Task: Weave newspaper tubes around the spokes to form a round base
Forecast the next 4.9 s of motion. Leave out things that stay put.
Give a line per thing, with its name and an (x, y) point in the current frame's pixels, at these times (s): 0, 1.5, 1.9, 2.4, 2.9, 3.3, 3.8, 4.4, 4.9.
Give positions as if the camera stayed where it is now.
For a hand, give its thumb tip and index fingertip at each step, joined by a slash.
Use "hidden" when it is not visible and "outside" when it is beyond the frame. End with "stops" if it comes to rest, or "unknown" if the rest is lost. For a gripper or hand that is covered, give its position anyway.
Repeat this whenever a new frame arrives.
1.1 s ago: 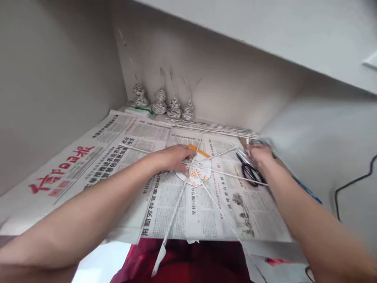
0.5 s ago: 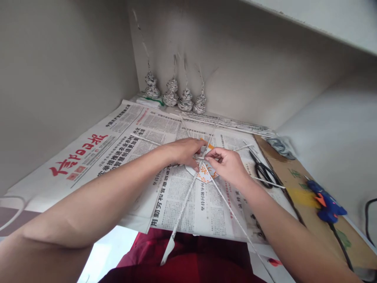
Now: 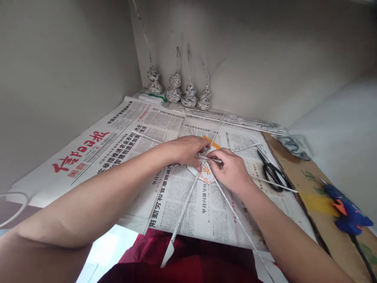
left hand: (202, 170)/(207, 152) (201, 170)/(205, 154) (201, 170)/(205, 155) (202, 156)/(204, 156) (201, 156)/(203, 156) (202, 156)/(204, 155) (198, 158)/(205, 151) stops
right hand: (213, 160)/(207, 158) (210, 161)/(207, 163) (212, 163)/(205, 165) (214, 163)/(206, 166) (213, 163)/(205, 166) (214, 163)/(206, 163) stops

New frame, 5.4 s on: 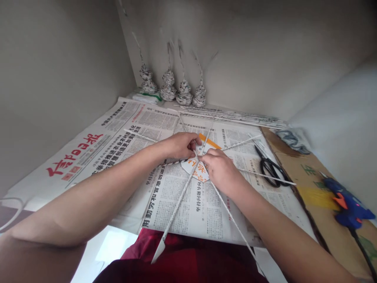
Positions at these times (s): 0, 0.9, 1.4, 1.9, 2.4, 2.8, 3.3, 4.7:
bunch of rolled newspaper tubes: hidden hidden hidden hidden hidden hidden (227, 109) (248, 138)
round paper base with radiating spokes: (198, 163) (204, 160) (210, 160) stops
left hand: (192, 156)/(200, 146) (192, 156)/(199, 148) (187, 113)/(183, 125) (174, 103)/(177, 103) (178, 104)/(179, 104) (179, 108)/(181, 107) (184, 98)/(184, 98) (196, 182)/(190, 184)
right hand: (209, 162)/(196, 162) (252, 143)/(244, 138) (237, 143)/(236, 148) (231, 146)/(227, 143) (227, 147)/(222, 147) (227, 147)/(221, 148) (227, 147)/(221, 148) (254, 134)/(239, 133)

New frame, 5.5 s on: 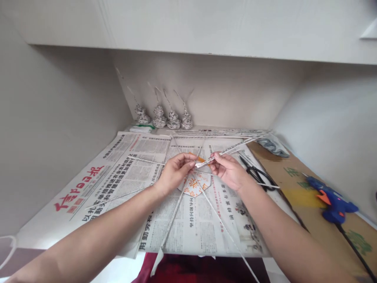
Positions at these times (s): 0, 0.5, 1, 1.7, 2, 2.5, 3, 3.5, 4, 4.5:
bunch of rolled newspaper tubes: (224, 153) (223, 148) (181, 162) (176, 156) (173, 160) (170, 160) (172, 165) stops
left hand: (196, 163)/(197, 160) (205, 198)/(219, 197) (217, 222)/(227, 219) (227, 155)/(228, 155) (223, 151)/(223, 151) (223, 156)/(224, 155) (229, 168)/(232, 168) (231, 174)/(236, 171) (232, 174)/(234, 174) (233, 175)/(234, 176)
right hand: (215, 155)/(212, 158) (211, 173)/(208, 178) (206, 177)/(193, 176) (245, 141)/(230, 152) (228, 151)/(226, 150) (233, 154)/(233, 159) (256, 165)/(247, 169) (242, 175)/(241, 176) (245, 173)/(242, 168) (247, 172)/(246, 174)

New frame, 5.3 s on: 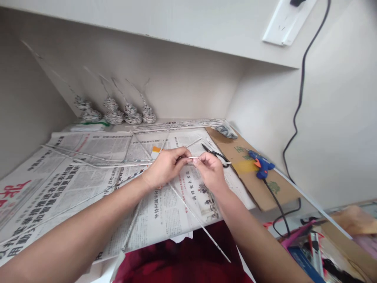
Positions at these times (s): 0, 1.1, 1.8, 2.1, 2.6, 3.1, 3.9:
blue hot glue gun: (262, 164) (266, 165) (242, 182) (236, 187) (235, 184) (227, 189) (227, 190)
right hand: (194, 159)/(197, 165) (264, 168)/(268, 175) (230, 195)/(227, 191) (222, 194)/(222, 190) (222, 192)/(221, 192) (220, 200)/(218, 195) (220, 200)/(218, 199)

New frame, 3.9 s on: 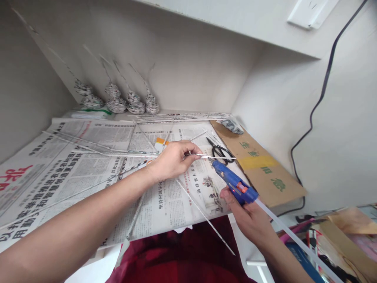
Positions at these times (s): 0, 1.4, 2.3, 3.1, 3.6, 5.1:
blue hot glue gun: (236, 185) (258, 173) (272, 159) (273, 155) stops
bunch of rolled newspaper tubes: (127, 154) (126, 154) (124, 151) (127, 151) (132, 153) (144, 152)
left hand: (198, 156)/(202, 157) (199, 156)/(202, 157) (200, 156)/(204, 157) (202, 156)/(205, 154) (204, 159)/(202, 157) (210, 160)/(207, 161)
right hand: (227, 194)/(225, 194) (243, 182)/(243, 189) (268, 158)/(265, 157) (245, 162)/(244, 161) (207, 163)/(204, 161) (208, 162)/(206, 161)

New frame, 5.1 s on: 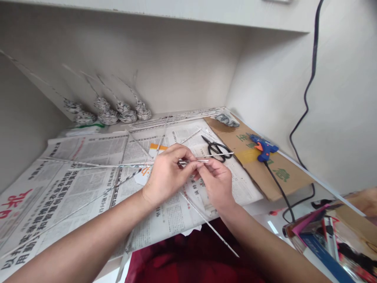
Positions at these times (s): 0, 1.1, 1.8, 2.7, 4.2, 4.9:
bunch of rolled newspaper tubes: (127, 164) (126, 163) (130, 163) (131, 158) (131, 150) (136, 142)
left hand: (198, 162)/(196, 163) (197, 159)/(196, 159) (197, 162)/(196, 163) (193, 166)/(197, 166) (190, 169)/(199, 166) (197, 174)/(204, 171)
right hand: (198, 163)/(196, 163) (196, 168)/(195, 164) (204, 168)/(204, 164) (204, 169)/(204, 168) (202, 171)/(202, 172) (207, 175)/(209, 178)

